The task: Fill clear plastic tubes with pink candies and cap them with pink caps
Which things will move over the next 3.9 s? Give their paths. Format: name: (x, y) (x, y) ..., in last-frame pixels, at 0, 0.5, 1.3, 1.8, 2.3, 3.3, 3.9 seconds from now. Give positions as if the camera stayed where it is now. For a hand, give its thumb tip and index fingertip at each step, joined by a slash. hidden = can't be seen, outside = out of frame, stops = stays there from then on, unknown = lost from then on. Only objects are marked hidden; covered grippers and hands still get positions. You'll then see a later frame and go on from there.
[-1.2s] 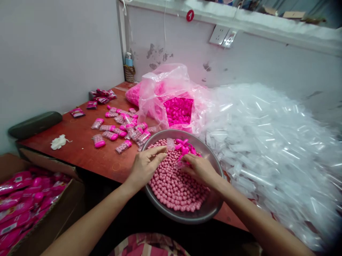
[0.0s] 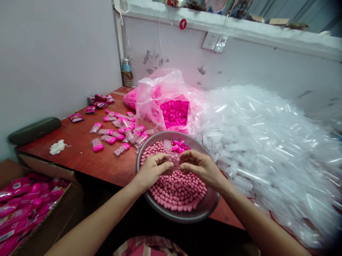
clear plastic candy tube: (174, 161) (173, 161) (173, 162) (173, 165) (171, 162) (174, 174) (173, 168)
pink cap: hidden hidden hidden (188, 158) (178, 165) (178, 171) (179, 163)
left hand: (176, 164)/(178, 162) (173, 166)/(175, 160) (174, 163)/(175, 159) (175, 165)/(176, 160) (176, 161)/(176, 159) (174, 174)/(182, 168) (171, 164)/(176, 157)
right hand: (180, 166)/(179, 163) (182, 183)/(181, 186) (199, 165)/(196, 166) (193, 166)/(191, 166) (181, 159)/(174, 151) (180, 175)/(175, 173) (192, 163)/(188, 156)

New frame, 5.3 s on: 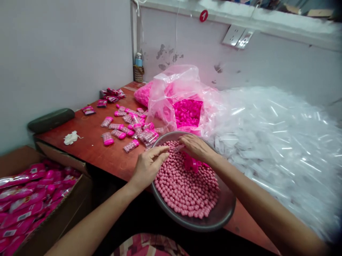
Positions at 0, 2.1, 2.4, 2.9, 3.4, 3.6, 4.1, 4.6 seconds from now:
clear plastic candy tube: (178, 148) (180, 157) (180, 161) (183, 162) (186, 165) (187, 162) (184, 161) (184, 164)
pink cap: hidden hidden (194, 158) (189, 167) (206, 175) (204, 162) (192, 164) (195, 166)
left hand: (167, 153)/(170, 147) (182, 160)/(182, 156) (185, 160)/(184, 156) (184, 163)/(186, 158) (183, 166)/(187, 161) (186, 164)/(187, 159) (187, 162)/(186, 156) (186, 169)/(188, 162)
right hand: (180, 148)/(178, 145) (188, 165)/(183, 164) (194, 158)/(186, 153) (192, 165)/(186, 155) (201, 172)/(191, 162) (204, 166)/(200, 154) (191, 169)/(184, 165) (192, 162)/(188, 163)

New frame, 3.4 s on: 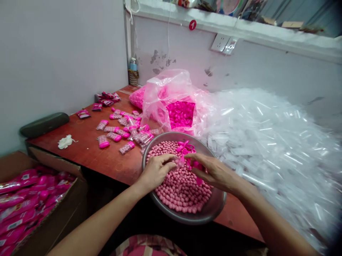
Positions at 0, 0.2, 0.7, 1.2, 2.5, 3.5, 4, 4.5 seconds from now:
clear plastic candy tube: (179, 162) (179, 159) (176, 158) (177, 161) (175, 163) (175, 166) (176, 162) (178, 169)
pink cap: (197, 170) (195, 158) (186, 162) (187, 163) (178, 158) (178, 163) (183, 157) (180, 164)
right hand: (193, 168)/(184, 159) (195, 162)/(191, 151) (184, 166)/(178, 163) (185, 159)/(182, 160) (181, 163)/(175, 152) (182, 168)/(177, 158) (199, 160)/(193, 149) (181, 161)/(175, 162)

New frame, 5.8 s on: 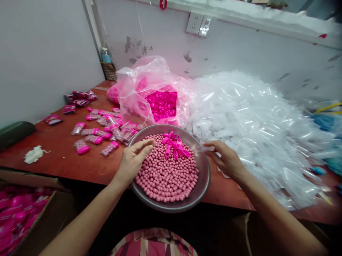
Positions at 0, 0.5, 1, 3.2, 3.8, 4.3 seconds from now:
clear plastic candy tube: (205, 149) (159, 162) (163, 153) stops
left hand: (153, 146)/(154, 141) (146, 146)/(149, 140) (160, 155)/(163, 152) (156, 154)/(160, 148) stops
right hand: (205, 152)/(202, 148) (155, 166)/(155, 166) (164, 158)/(165, 153) (167, 152)/(166, 152) (163, 154)/(159, 147) (165, 156)/(156, 147)

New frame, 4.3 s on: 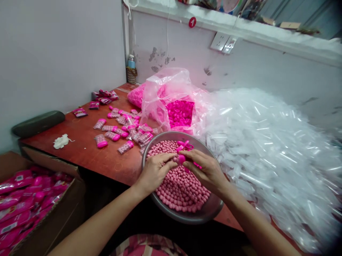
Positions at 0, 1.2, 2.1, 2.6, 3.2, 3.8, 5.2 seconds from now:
clear plastic candy tube: (177, 162) (175, 169) (176, 170) (148, 135) (148, 125) stops
pink cap: (182, 160) (177, 165) (178, 164) (151, 129) (154, 126) stops
clear plastic candy tube: hidden hidden hidden hidden (239, 179) (183, 168) (183, 169)
left hand: (178, 163)/(182, 156) (176, 169)/(182, 171) (177, 164)/(184, 158) (160, 136)/(157, 128) (193, 164)/(191, 157) (176, 164)/(179, 161) (179, 170)/(185, 167)
right hand: (187, 163)/(179, 154) (186, 172)/(172, 161) (184, 161)/(177, 163) (218, 162)/(206, 157) (240, 175)/(239, 174) (188, 171)/(184, 168) (190, 173)/(191, 174)

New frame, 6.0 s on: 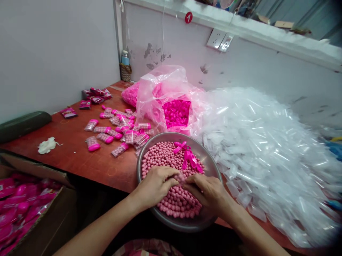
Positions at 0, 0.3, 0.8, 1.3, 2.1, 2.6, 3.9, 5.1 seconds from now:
clear plastic candy tube: (181, 178) (180, 177) (176, 167) (176, 169) (177, 174) (181, 180) (158, 144) hidden
pink cap: hidden hidden (197, 165) (188, 168) (181, 169) (184, 173) (163, 138) hidden
left hand: (178, 179)/(186, 181) (178, 179)/(185, 179) (178, 168)/(179, 161) (177, 173)/(180, 167) (178, 174)/(184, 169) (179, 177)/(185, 168) (161, 143)/(158, 134) (171, 168)/(176, 164)
right hand: (185, 185)/(185, 186) (185, 185)/(185, 185) (195, 160)/(194, 154) (190, 169)/(186, 158) (186, 179)/(179, 163) (191, 168)/(177, 169) (216, 161)/(201, 159) (186, 169)/(182, 168)

